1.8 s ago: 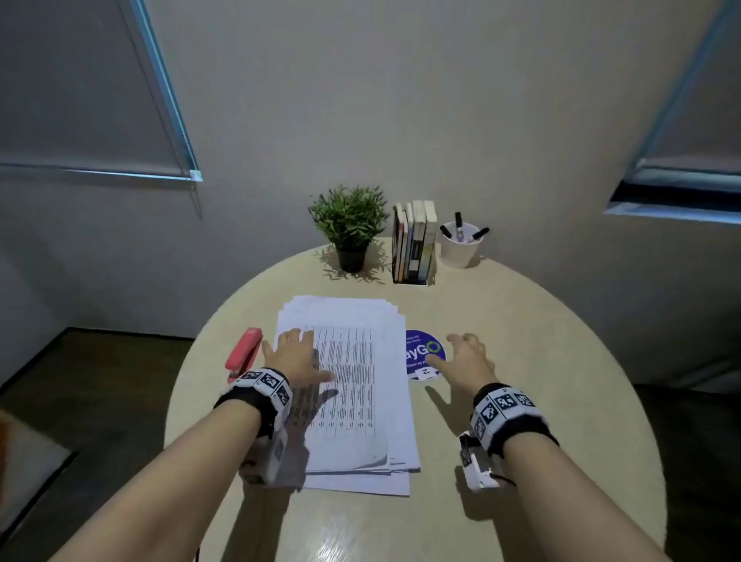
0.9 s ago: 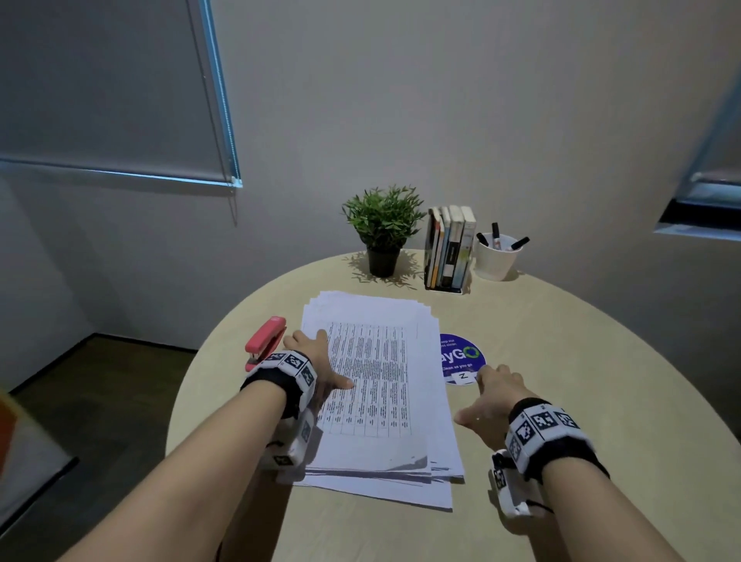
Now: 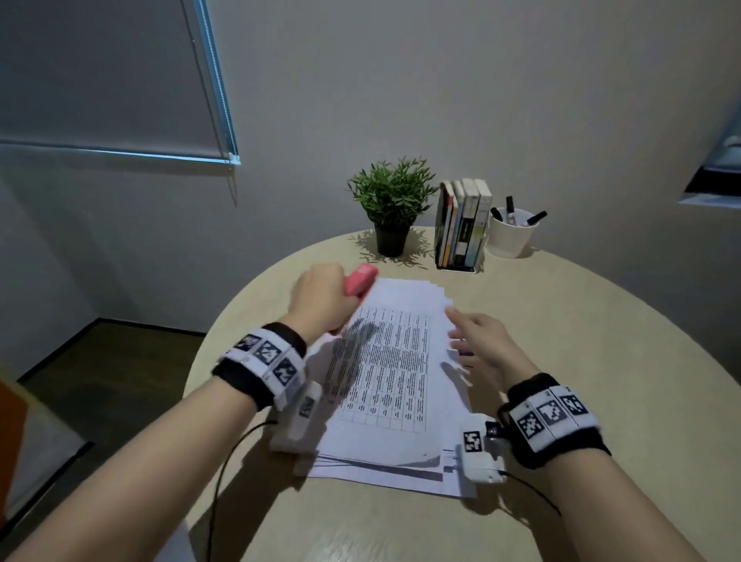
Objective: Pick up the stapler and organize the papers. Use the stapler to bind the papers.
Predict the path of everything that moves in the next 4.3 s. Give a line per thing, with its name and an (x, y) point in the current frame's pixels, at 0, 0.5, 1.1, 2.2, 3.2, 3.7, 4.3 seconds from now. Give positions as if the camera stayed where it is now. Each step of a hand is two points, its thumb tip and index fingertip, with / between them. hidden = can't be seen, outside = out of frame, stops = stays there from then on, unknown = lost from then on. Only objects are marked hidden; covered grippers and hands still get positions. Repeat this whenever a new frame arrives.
red stapler: (352, 292) (513, 365) (523, 371) (440, 400) (436, 412) (435, 404) (431, 397)
set of printed sheets: (380, 367) (380, 367) (384, 371) (383, 504) stops
left hand: (353, 293)/(344, 292) (419, 315)/(402, 295) (415, 326)/(399, 293) (401, 402)/(398, 352) (400, 436)/(379, 410) (399, 438)/(380, 408) (392, 435)/(382, 397)
right hand: (445, 307)/(449, 323) (503, 340)/(507, 348) (510, 336)/(508, 350) (424, 374)/(437, 382) (417, 365)/(427, 369) (418, 364)/(434, 371) (421, 361)/(430, 364)

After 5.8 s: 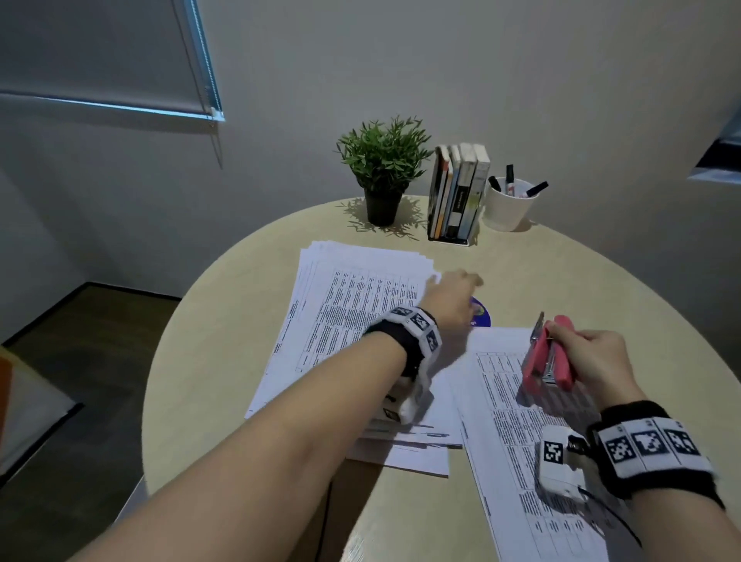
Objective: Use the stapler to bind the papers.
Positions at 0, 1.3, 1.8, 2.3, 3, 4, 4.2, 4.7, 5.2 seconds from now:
red stapler: (548, 356) (526, 365) (516, 360) (397, 358) (358, 384) (364, 345) (389, 332) (401, 341) (531, 348)
set of printed sheets: (353, 324) (373, 338) (376, 456) (375, 470) (369, 481) (377, 465) (383, 458) (341, 406) (490, 419)
left hand: (471, 308)/(478, 280) (353, 259)/(338, 237) (334, 346)/(338, 325) (342, 352)/(341, 334) (331, 390)/(314, 364) (331, 387)/(316, 354) (339, 369)/(328, 327) (279, 297)/(276, 299) (311, 283)/(304, 289)
right hand: (547, 325)/(547, 346) (523, 339)/(531, 356) (507, 338)/(514, 351) (378, 333)/(389, 340) (345, 346)/(354, 354) (356, 316)/(372, 326) (380, 304)/(396, 331) (386, 313)/(391, 340) (520, 323)/(540, 354)

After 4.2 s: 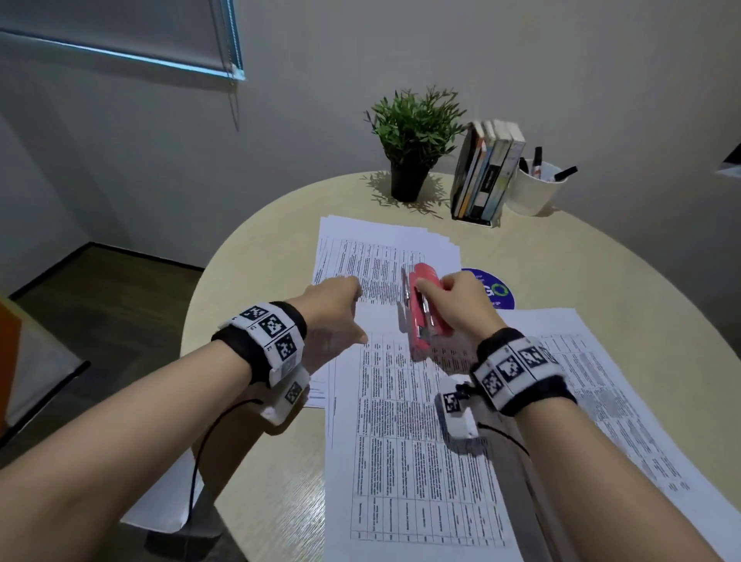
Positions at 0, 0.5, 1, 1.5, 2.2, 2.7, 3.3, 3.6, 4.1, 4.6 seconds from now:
red stapler: (424, 306) (439, 314) (563, 329) (588, 355) (575, 350) (573, 350) (573, 345) (571, 347) (571, 349) (440, 344)
set of printed sheets: (419, 423) (390, 372) (529, 393) (582, 417) stops
set of printed sheets: (380, 262) (380, 262) (380, 262) (380, 262) (380, 262) (383, 338) (382, 334) (380, 340) (409, 444) (404, 460)
left hand: (370, 339)/(357, 299) (317, 264)/(315, 266) (343, 253)/(334, 259) (374, 275)/(364, 221) (378, 282)/(373, 237) (347, 245)/(347, 233) (351, 243)/(350, 241) (339, 231)/(344, 231) (391, 334)/(391, 318) (386, 387)/(371, 347)
right hand: (415, 278)/(431, 305) (426, 286)/(427, 314) (553, 304)/(573, 334) (574, 331)/(600, 340) (560, 334)/(578, 349) (560, 335)/(581, 349) (558, 336)/(576, 351) (561, 336)/(583, 352) (558, 333)/(581, 351) (430, 314)/(453, 325)

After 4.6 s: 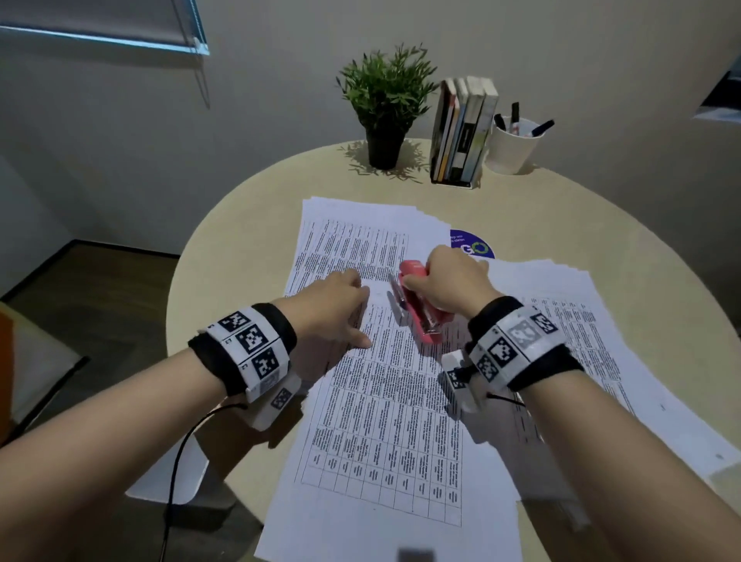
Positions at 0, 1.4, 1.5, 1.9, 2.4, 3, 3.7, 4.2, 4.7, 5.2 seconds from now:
red stapler: (419, 300) (398, 295) (400, 287) (458, 275) (494, 262) (603, 304) (553, 300) stops
set of printed sheets: (391, 411) (387, 406) (387, 404) (390, 378) (422, 333) (559, 342) (549, 344) stops
set of printed sheets: (357, 246) (357, 246) (357, 246) (357, 246) (357, 246) (357, 246) (357, 246) (365, 295) (370, 356) (365, 402)
stack of printed papers: (359, 278) (359, 278) (359, 278) (359, 278) (359, 278) (359, 278) (359, 278) (372, 308) (377, 369) (368, 414)
left hand: (370, 345)/(355, 310) (369, 355)/(353, 307) (373, 334)/(354, 301) (358, 280)/(358, 275) (357, 211)/(352, 218) (341, 241)/(328, 217) (358, 245)/(344, 215) (359, 257)/(354, 211) (363, 305)/(366, 248) (350, 320)/(349, 273)
right hand: (408, 271)/(431, 280) (383, 262)/(399, 264) (392, 260)/(410, 264) (444, 249)/(459, 274) (484, 232)/(480, 256) (593, 277)/(617, 292) (543, 279)/(570, 293) (543, 279)/(562, 299) (542, 278)/(560, 300) (542, 272)/(559, 296)

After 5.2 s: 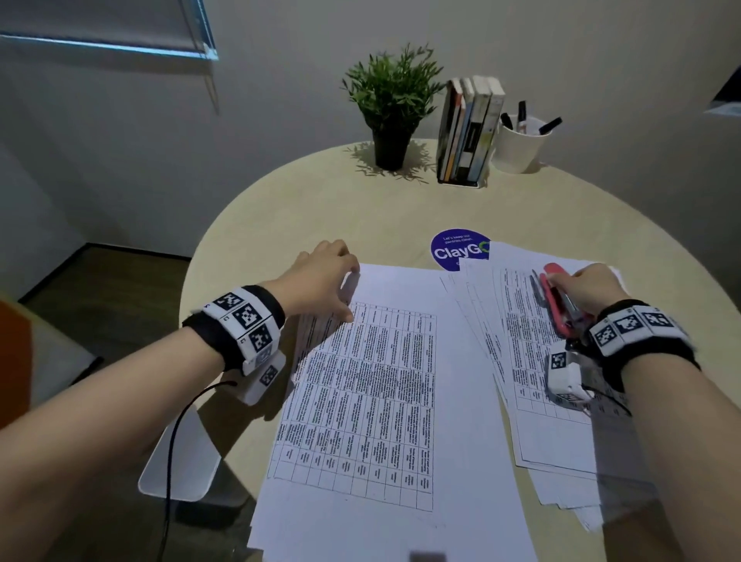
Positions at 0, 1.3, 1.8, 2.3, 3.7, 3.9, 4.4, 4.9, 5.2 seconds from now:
red stapler: (558, 299) (560, 299) (551, 294) (398, 321) (364, 348) (363, 343) (357, 334) (367, 318) (418, 292)
set of printed sheets: (373, 400) (380, 407) (377, 431) (384, 434) (377, 445) (377, 443) (379, 442) (380, 436) (381, 415)
left hand: (358, 320)/(357, 274) (346, 281)/(343, 272) (345, 319)/(340, 309) (339, 324)/(337, 315) (339, 375)/(314, 338) (338, 376)/(313, 341) (340, 377)/(314, 347) (337, 348)/(322, 306) (323, 311)/(310, 306)
right hand: (550, 271)/(567, 295) (550, 276)/(571, 295) (539, 262)/(559, 289) (378, 290)/(400, 307) (341, 312)/(360, 317) (338, 310)/(355, 311) (342, 301)/(354, 301) (354, 290)/(373, 293) (396, 260)/(418, 287)

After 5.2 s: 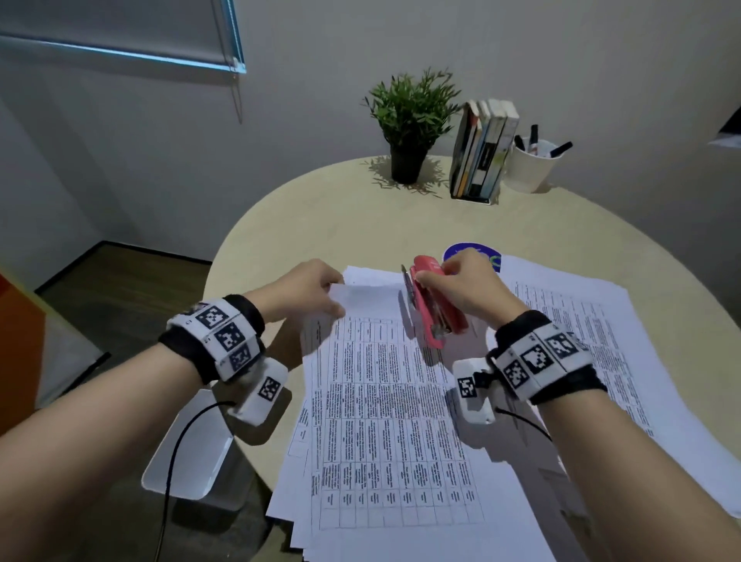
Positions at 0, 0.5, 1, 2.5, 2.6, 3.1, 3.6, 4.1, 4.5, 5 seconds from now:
red stapler: (433, 299) (439, 295) (568, 307) (557, 308) (555, 314) (526, 314) (441, 344) (432, 340) (422, 334) (417, 323)
set of printed sheets: (399, 411) (379, 365) (522, 363) (578, 362) stops
set of printed sheets: hidden hidden (378, 394) (402, 406) (402, 411) (413, 432) (407, 440) stops
left hand: (341, 313)/(330, 308) (326, 258)/(331, 243) (377, 263)/(376, 251) (392, 323)/(391, 290) (390, 310)/(393, 301) (405, 318)/(406, 313) (381, 372)/(369, 339) (384, 377)/(374, 325) (384, 374)/(372, 319) (383, 374)/(372, 329)
right hand: (414, 268)/(434, 294) (425, 266)/(432, 293) (562, 279)/(574, 301) (547, 278)/(559, 300) (545, 285)/(560, 304) (514, 285)/(527, 306) (423, 316)/(444, 316) (413, 306)/(427, 309) (407, 301)/(423, 311) (406, 287)/(419, 296)

